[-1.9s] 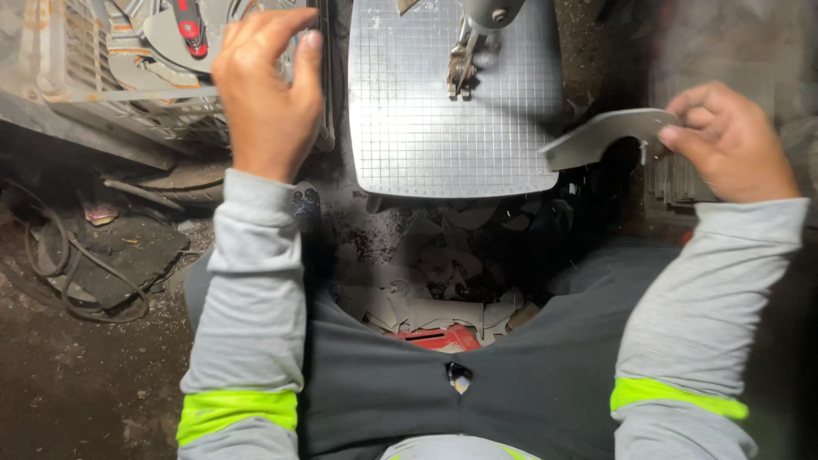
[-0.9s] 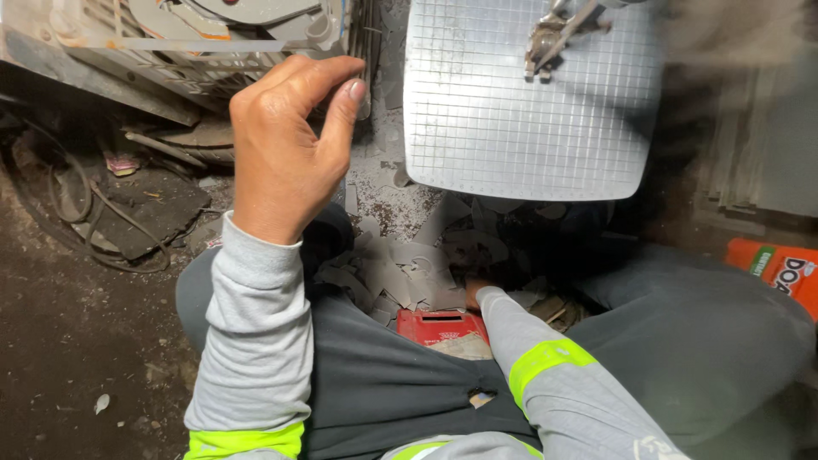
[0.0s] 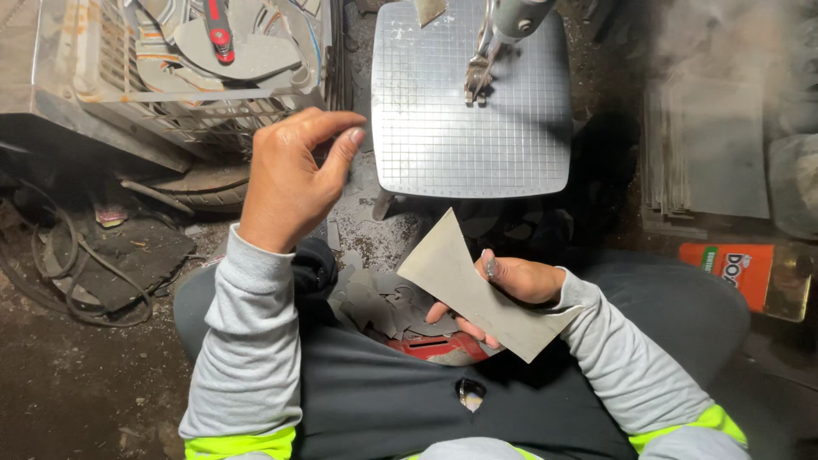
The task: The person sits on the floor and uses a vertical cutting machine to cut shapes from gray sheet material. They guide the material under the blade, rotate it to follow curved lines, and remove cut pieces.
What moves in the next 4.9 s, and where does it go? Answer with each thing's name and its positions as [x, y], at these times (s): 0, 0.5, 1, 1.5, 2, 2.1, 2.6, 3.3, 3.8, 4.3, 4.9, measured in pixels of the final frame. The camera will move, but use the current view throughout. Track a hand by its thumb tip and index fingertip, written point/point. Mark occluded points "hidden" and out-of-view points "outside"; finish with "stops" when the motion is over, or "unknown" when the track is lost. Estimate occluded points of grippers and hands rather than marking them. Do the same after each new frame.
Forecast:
gray hourglass-shaped sheet piece: [479, 291] [444, 248] hidden hidden hidden hidden hidden hidden hidden hidden hidden
gray oval sheet piece: hidden hidden hidden hidden [405, 303] [450, 254] [511, 169] [508, 137] [506, 136] [503, 135] [500, 130]
left hand: [359, 134]/[359, 122] [357, 150]/[355, 142] [306, 156]/[305, 153] [306, 201]/[299, 204] [356, 185]/[357, 168] [378, 156]/[378, 132] [456, 188]/[460, 157] [465, 151]/[455, 120] [466, 149]/[456, 121] [465, 147]/[456, 118] [495, 205]/[504, 158]
right hand: [484, 255]/[433, 318] [470, 274]/[466, 231] [449, 241]/[464, 229] [371, 290]/[369, 272] [446, 315]/[438, 290] [487, 289]/[485, 244] [529, 212]/[535, 144] [530, 176]/[543, 122] [528, 174]/[541, 122] [525, 170]/[540, 121] [523, 167]/[540, 119]

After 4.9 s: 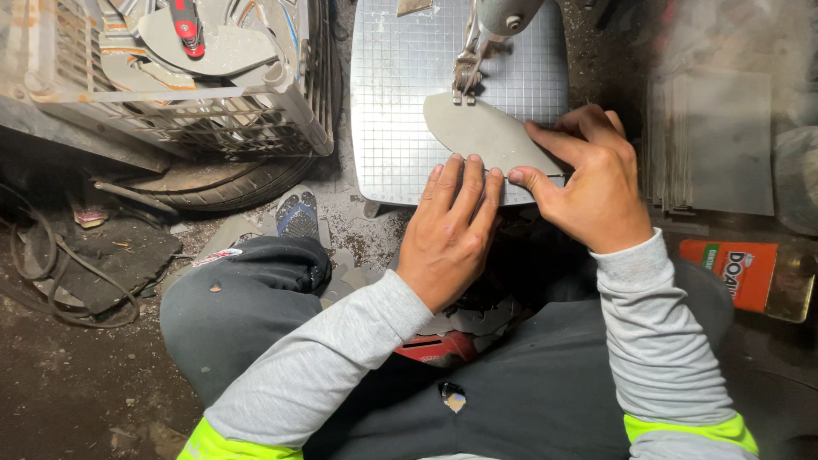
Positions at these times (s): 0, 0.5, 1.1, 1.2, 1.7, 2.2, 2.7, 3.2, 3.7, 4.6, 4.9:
gray oval sheet piece: [488, 135] [487, 135] [487, 129] [485, 128] [483, 125] [481, 125] [478, 125] [475, 121] [476, 118] [470, 120] [467, 118]
left hand: [483, 216]/[493, 166] [479, 214]/[484, 165] [480, 209]/[482, 160] [480, 204]/[481, 157] [479, 204]/[475, 154] [490, 218]/[465, 161] [493, 217]/[459, 156] [490, 199]/[450, 150] [492, 188]/[450, 137] [514, 185]/[470, 156] [501, 190]/[462, 153]
right hand: [514, 175]/[531, 123] [506, 174]/[527, 124] [501, 167]/[527, 119] [500, 165]/[526, 117] [493, 160]/[523, 116] [482, 161]/[517, 125] [477, 157]/[508, 130] [468, 152]/[502, 133] [464, 143]/[503, 126] [508, 102]/[486, 77] [515, 105]/[483, 76]

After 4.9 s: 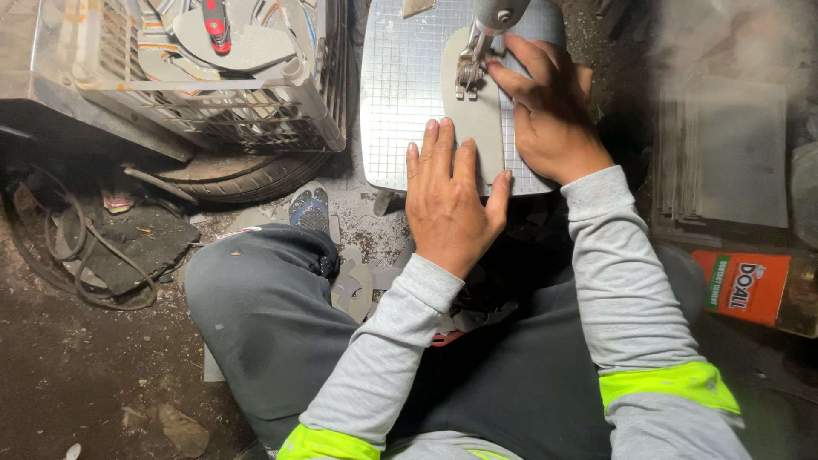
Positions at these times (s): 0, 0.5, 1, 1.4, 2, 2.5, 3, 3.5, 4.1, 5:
gray oval sheet piece: [474, 109] [471, 106] [470, 105] [468, 102] [470, 95] [473, 91] [475, 88] [479, 80] stops
left hand: [504, 177]/[468, 140] [488, 175]/[460, 134] [469, 171]/[454, 138] [459, 166]/[448, 133] [434, 155]/[436, 119] [426, 143]/[429, 116] [427, 138]/[432, 111] [422, 126]/[428, 103] [415, 108]/[429, 89] [414, 84]/[420, 70]
right hand: [521, 100]/[491, 70] [518, 106]/[496, 66] [514, 116]/[500, 66] [515, 118]/[502, 69] [511, 121]/[504, 80] [513, 105]/[509, 87] [512, 97]/[512, 86] [512, 96]/[517, 84] [511, 98]/[520, 85] [507, 106]/[526, 97]

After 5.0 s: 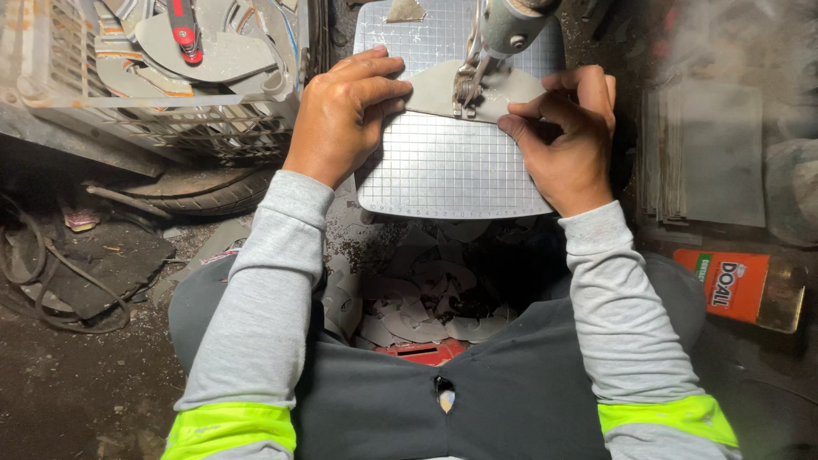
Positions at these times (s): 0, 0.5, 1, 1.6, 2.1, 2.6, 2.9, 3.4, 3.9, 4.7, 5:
gray oval sheet piece: [469, 91] [470, 84] [478, 75] [581, 83] [534, 162] [517, 145] [513, 141] [511, 137] [512, 137] [514, 131] [516, 129]
left hand: [401, 102]/[407, 88] [401, 82]/[409, 66] [409, 68]/[418, 52] [347, 28]/outside [454, 209]/[467, 170] [510, 229]/[504, 169] [509, 228]/[502, 168] [508, 226]/[499, 166] [510, 227]/[502, 165] [522, 224]/[506, 165] [529, 221]/[507, 162]
right hand: [497, 122]/[516, 112] [497, 120]/[522, 123] [503, 114]/[524, 110] [596, 125]/[597, 94] [558, 175]/[575, 147] [542, 157]/[557, 136] [539, 154]/[557, 136] [537, 153]/[555, 135] [539, 152]/[558, 133] [543, 148]/[560, 134] [545, 147]/[562, 132]

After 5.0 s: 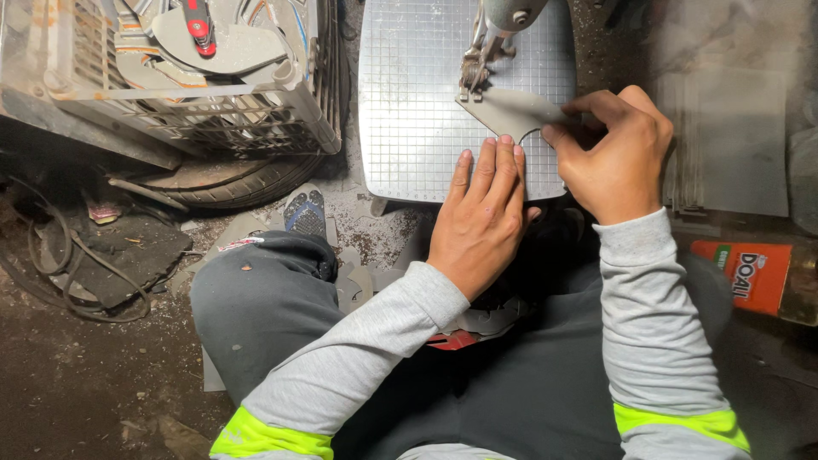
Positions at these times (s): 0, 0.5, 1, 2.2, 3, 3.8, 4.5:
left hand: [537, 208]/[514, 148] [539, 204]/[513, 143] [542, 204]/[511, 141] [538, 198]/[504, 140] [531, 196]/[499, 140] [517, 233]/[509, 190] [502, 230]/[508, 198]
right hand: [553, 132]/[571, 116] [553, 129]/[571, 114] [553, 126]/[569, 114] [549, 129]/[568, 120] [542, 136]/[563, 124] [512, 142]/[533, 112] [510, 142]/[531, 114]

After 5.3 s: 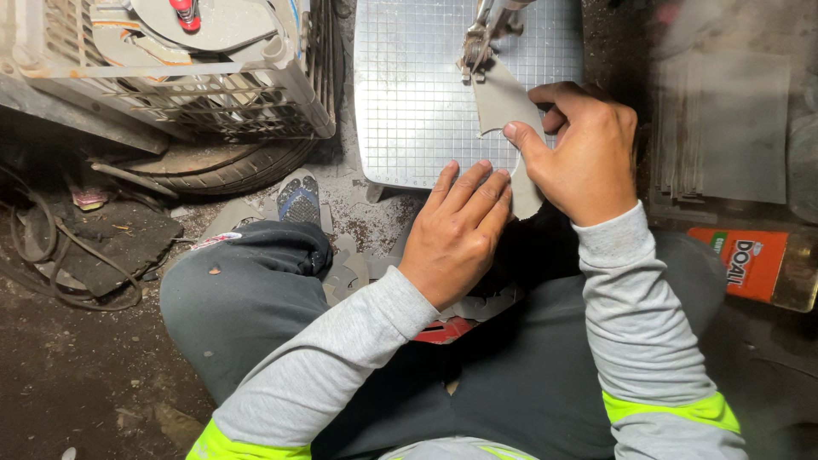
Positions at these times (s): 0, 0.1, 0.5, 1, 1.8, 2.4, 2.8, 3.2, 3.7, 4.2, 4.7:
right hand: [511, 126]/[532, 98] [510, 126]/[533, 98] [508, 124]/[533, 101] [505, 131]/[530, 106] [505, 124]/[529, 105] [501, 124]/[528, 107] [500, 122]/[526, 108] [498, 123]/[525, 109] [498, 123]/[526, 108] [498, 119]/[525, 104] [501, 112]/[529, 100]

